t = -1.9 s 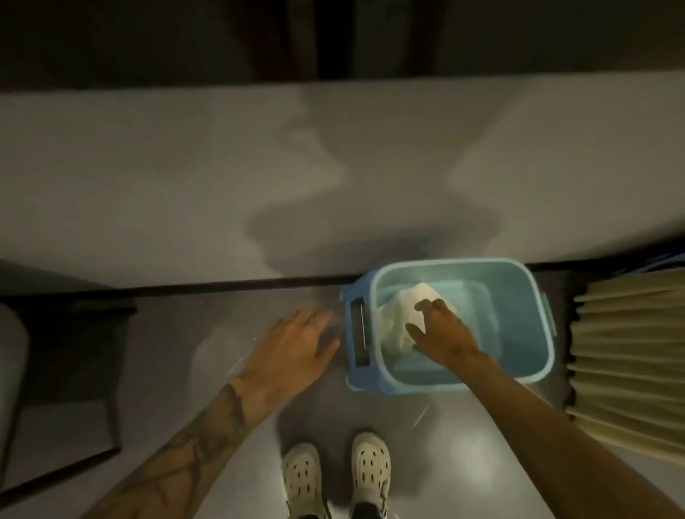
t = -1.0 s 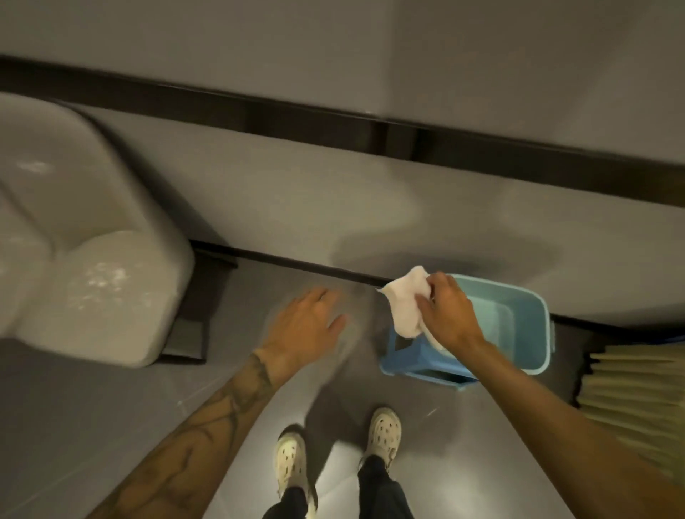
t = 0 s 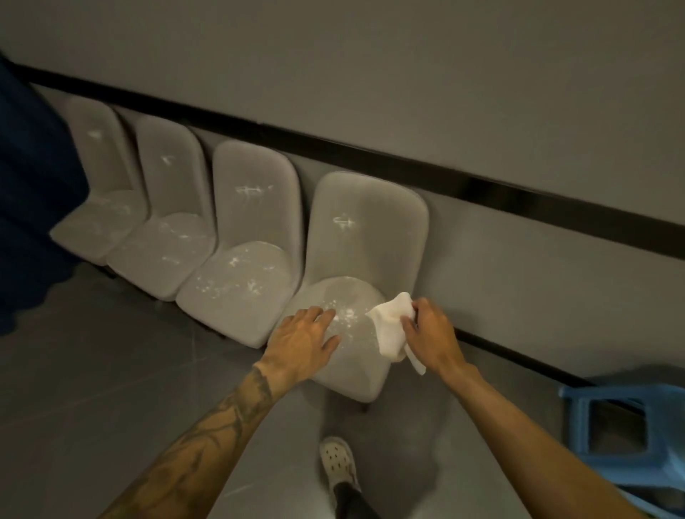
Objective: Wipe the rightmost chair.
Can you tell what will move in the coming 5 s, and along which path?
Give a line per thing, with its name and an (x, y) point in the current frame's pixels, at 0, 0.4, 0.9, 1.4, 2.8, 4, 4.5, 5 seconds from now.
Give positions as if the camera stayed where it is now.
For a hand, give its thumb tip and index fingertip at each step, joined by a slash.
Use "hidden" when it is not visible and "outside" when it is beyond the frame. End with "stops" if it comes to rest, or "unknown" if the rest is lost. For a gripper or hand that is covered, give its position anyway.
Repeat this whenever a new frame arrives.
white cloth: (394, 326) (349, 299) (349, 311) (351, 330) (371, 310) (336, 305) (358, 311) (363, 326)
left hand: (337, 334)/(332, 306) (291, 290)/(293, 273) (289, 303)/(296, 289) (299, 309)/(302, 302) stops
right hand: (406, 316)/(412, 314) (359, 294)/(364, 294) (356, 307)/(363, 307) (349, 327)/(360, 324) (370, 305)/(378, 308) (337, 303)/(343, 302) (358, 309)/(365, 307) (363, 324)/(370, 324)

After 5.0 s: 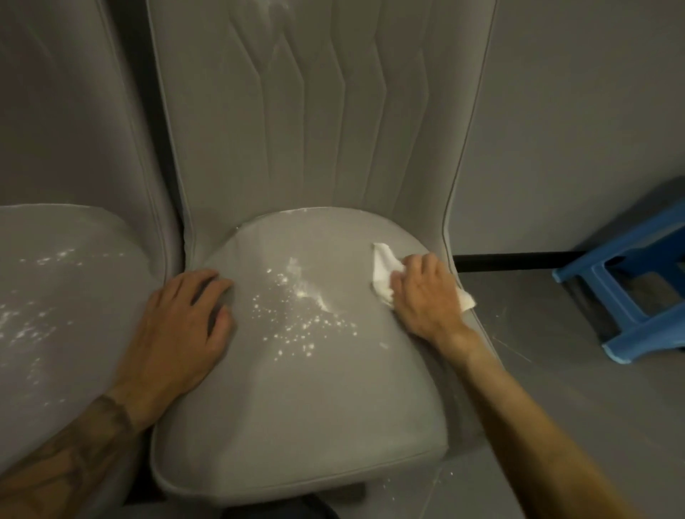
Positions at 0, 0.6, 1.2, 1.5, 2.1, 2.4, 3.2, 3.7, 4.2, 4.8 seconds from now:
white cloth: (396, 278) (414, 304) (386, 369) (385, 363) (367, 276) (304, 292) (238, 279) (253, 258) (244, 276) (210, 320)
left hand: (223, 311)/(224, 290) (222, 326)/(219, 301) (214, 337)/(214, 309) (216, 349)/(212, 320) (206, 356)/(204, 328) (204, 355)/(203, 327) (206, 352)/(205, 326) (206, 351)/(207, 325) (185, 354)/(183, 333) (165, 368)/(169, 359)
right hand: (400, 271)/(406, 267) (417, 293)/(425, 289) (394, 361)/(399, 358) (395, 360)/(401, 362) (373, 268)/(380, 263) (313, 283)/(319, 277) (243, 271)/(255, 266) (256, 249)/(267, 244) (243, 270)/(256, 263) (212, 306)/(222, 294)

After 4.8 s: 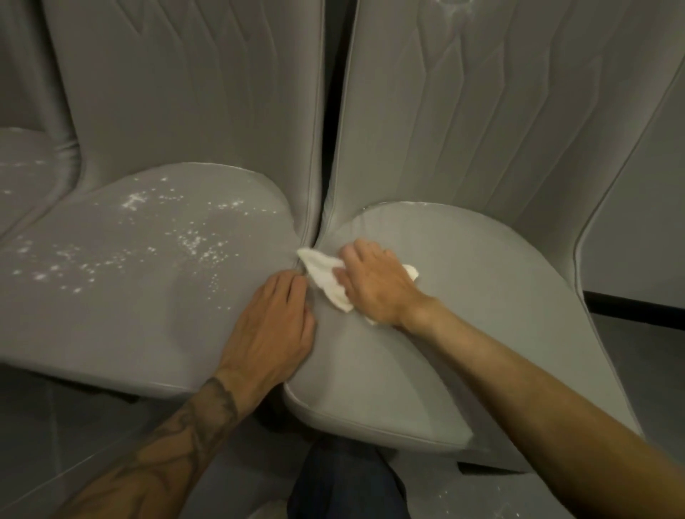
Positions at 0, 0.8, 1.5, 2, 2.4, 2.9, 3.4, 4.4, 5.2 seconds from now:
white cloth: (333, 277) (424, 279) (358, 337) (434, 362) (377, 385) (366, 324) (305, 371) (495, 238) (432, 210)
left hand: (300, 304)/(299, 299) (312, 303)/(302, 293) (309, 302)/(299, 293) (307, 304)/(300, 297) (307, 304)/(300, 297) (305, 304)/(302, 300) (299, 303)/(299, 301) (329, 258)/(323, 258) (329, 259)/(327, 250)
right hand: (339, 265)/(346, 258) (434, 270)/(441, 265) (364, 329)/(371, 328) (452, 362)/(455, 363) (392, 377)/(394, 370) (378, 317)/(387, 314) (303, 389)/(309, 373) (504, 231)/(512, 235) (436, 210)/(436, 207)

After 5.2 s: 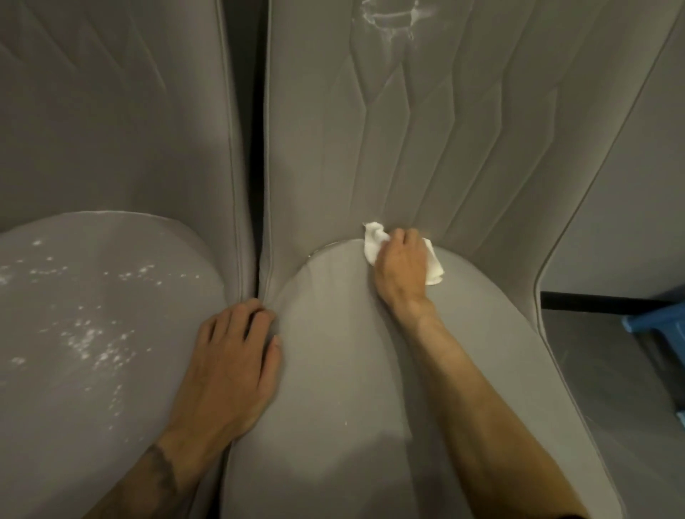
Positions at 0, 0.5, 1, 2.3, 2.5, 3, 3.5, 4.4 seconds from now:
white cloth: (385, 248) (329, 252) (350, 254) (346, 333) (318, 408) (348, 322) (497, 45) outside
left hand: (271, 341)/(268, 324) (266, 341)/(264, 325) (270, 341)/(267, 325) (267, 338)/(267, 328) (256, 342)/(262, 331) (270, 327)/(272, 320) (288, 158)/(280, 100) (304, 84)/(284, 6)
right hand: (389, 250)/(389, 243) (326, 252)/(324, 249) (360, 247)/(359, 246) (353, 336)/(342, 326) (324, 424)/(307, 410) (365, 312)/(358, 302) (531, 35)/(544, 24) outside

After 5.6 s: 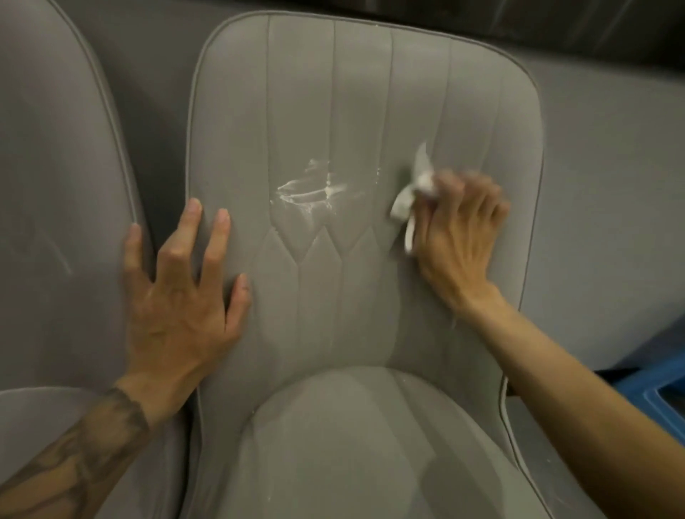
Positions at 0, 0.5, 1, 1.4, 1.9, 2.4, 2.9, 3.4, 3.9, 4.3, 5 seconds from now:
white cloth: (417, 196) (394, 271) (378, 235) (377, 167) (330, 217) (353, 151) (326, 126) (309, 212) (320, 156) (323, 148) (323, 133)
right hand: (421, 197)/(437, 184) (402, 270)/(414, 254) (384, 234)/(400, 220) (383, 166)/(401, 155) (338, 214)/(353, 198) (360, 148)/(377, 131) (338, 117)/(356, 106) (322, 213)/(333, 201) (332, 155)/(340, 146) (333, 142)/(342, 136) (339, 130)/(342, 121)

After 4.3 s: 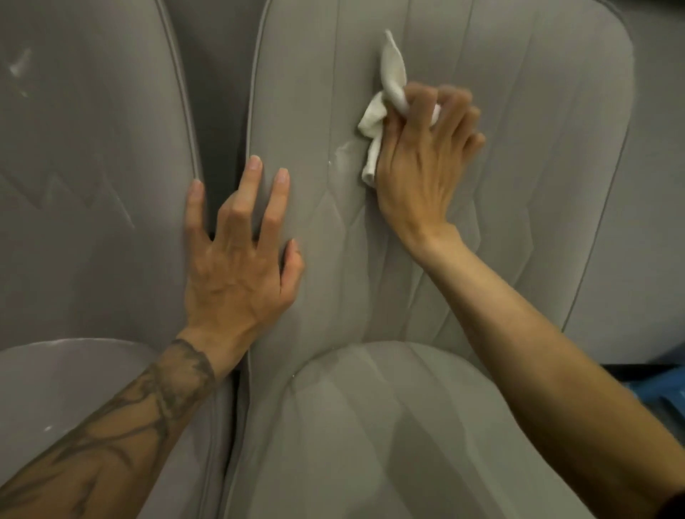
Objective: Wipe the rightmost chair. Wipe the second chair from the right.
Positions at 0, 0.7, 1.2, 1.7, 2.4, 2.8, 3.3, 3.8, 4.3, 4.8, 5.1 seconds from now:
white cloth: (385, 107) (386, 90) (332, 113) (314, 251) (335, 143) (302, 334) (316, 284) (319, 379) (347, 381) outside outside
left hand: (284, 235)/(267, 171) (284, 235)/(270, 171) (282, 238)/(270, 172) (272, 238)/(267, 174) (268, 237)/(268, 168) (262, 233)/(267, 172) (263, 234)/(266, 175) (260, 360)/(262, 302) outside/(244, 510) outside outside
right hand: (397, 101)/(408, 94) (404, 87)/(409, 76) (346, 115)/(364, 87) (320, 247)/(325, 229) (354, 142)/(365, 130) (309, 317)/(313, 305) (329, 272)/(333, 254) (324, 371)/(331, 364) (356, 375)/(365, 364) (213, 498)/(227, 478) outside/(176, 502)

